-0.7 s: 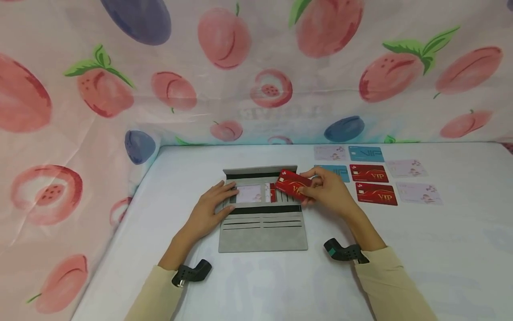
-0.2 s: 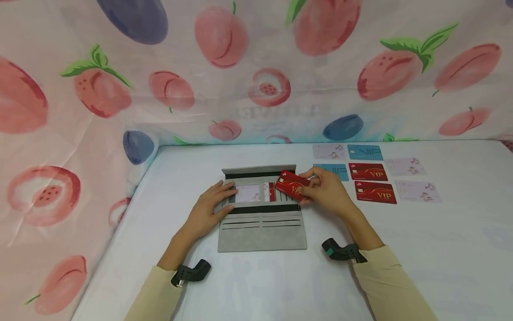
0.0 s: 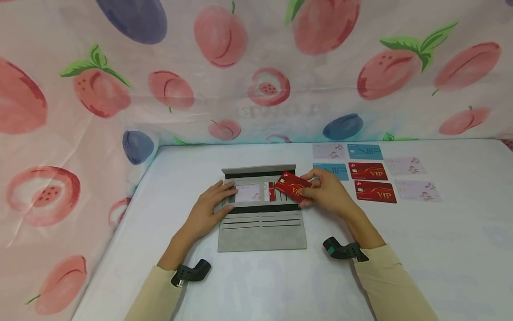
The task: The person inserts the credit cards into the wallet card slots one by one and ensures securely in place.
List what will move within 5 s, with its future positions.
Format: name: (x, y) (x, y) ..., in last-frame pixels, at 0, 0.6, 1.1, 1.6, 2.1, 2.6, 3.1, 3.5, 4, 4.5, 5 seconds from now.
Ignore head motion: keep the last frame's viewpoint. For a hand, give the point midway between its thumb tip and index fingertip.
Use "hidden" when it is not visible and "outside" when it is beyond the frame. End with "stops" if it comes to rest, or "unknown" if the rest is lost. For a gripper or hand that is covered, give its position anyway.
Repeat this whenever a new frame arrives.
red VIP card: (293, 186) (291, 191) (290, 193) (288, 190) (286, 189) (286, 189) (284, 189) (282, 189) (281, 189) stops
right hand: (301, 184) (296, 188) (294, 189) (297, 184) (296, 181) (297, 185) (292, 187) (290, 188) (287, 189) (286, 190) (282, 191)

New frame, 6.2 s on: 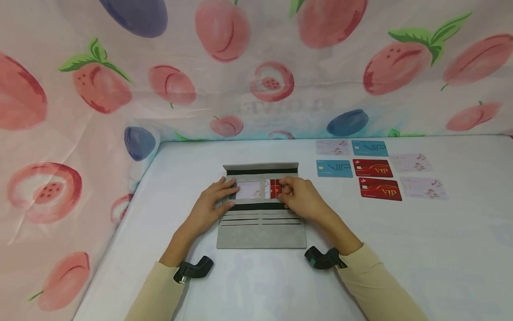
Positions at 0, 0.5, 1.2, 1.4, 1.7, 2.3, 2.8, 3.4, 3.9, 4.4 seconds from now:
right hand: (280, 190) (283, 190) (284, 185) (284, 184) (283, 186) (284, 185) (285, 187) (367, 176) (392, 182) (388, 188)

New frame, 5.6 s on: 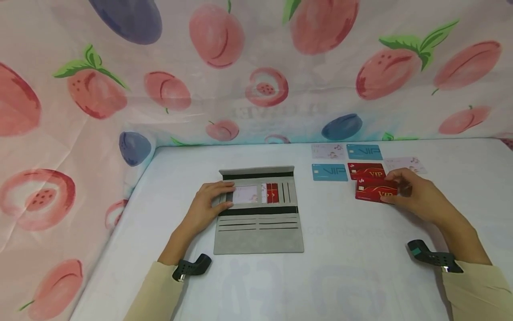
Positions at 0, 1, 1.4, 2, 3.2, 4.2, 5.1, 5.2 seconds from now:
red VIP card: (377, 190) (362, 177) (341, 178) (309, 189) (298, 196) (292, 196) stops
right hand: (383, 189) (375, 176) (354, 177) (319, 187) (307, 196) (300, 194) (304, 188) (304, 188)

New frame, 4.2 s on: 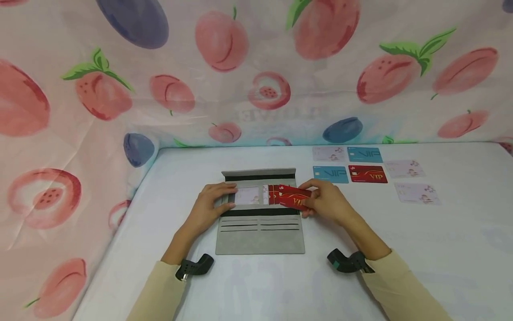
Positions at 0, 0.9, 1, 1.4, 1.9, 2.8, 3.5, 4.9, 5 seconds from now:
red VIP card: (294, 197) (293, 194) (293, 194) (292, 193) (291, 194) (286, 194) (283, 195) stops
right hand: (301, 195) (306, 189) (305, 190) (304, 191) (301, 193) (292, 194) (286, 194) stops

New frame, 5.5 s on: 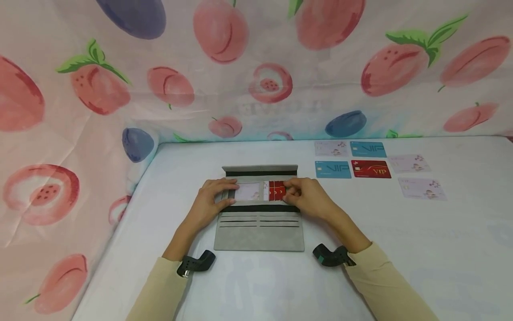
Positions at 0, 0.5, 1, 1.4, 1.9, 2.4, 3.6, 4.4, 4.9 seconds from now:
right hand: (285, 191) (285, 192) (287, 187) (287, 185) (290, 182) (337, 167) (426, 183) (422, 186) (420, 186)

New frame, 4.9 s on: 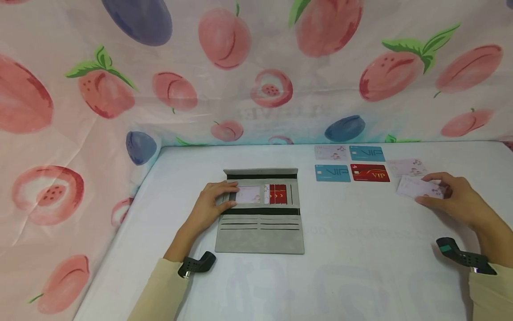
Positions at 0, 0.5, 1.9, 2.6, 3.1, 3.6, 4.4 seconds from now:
pale pink floral card: (421, 188) (419, 190) (367, 175) (336, 183) (314, 188) (307, 191) (303, 197)
right hand: (418, 189) (418, 185) (379, 172) (346, 180) (322, 186) (313, 188) (310, 196)

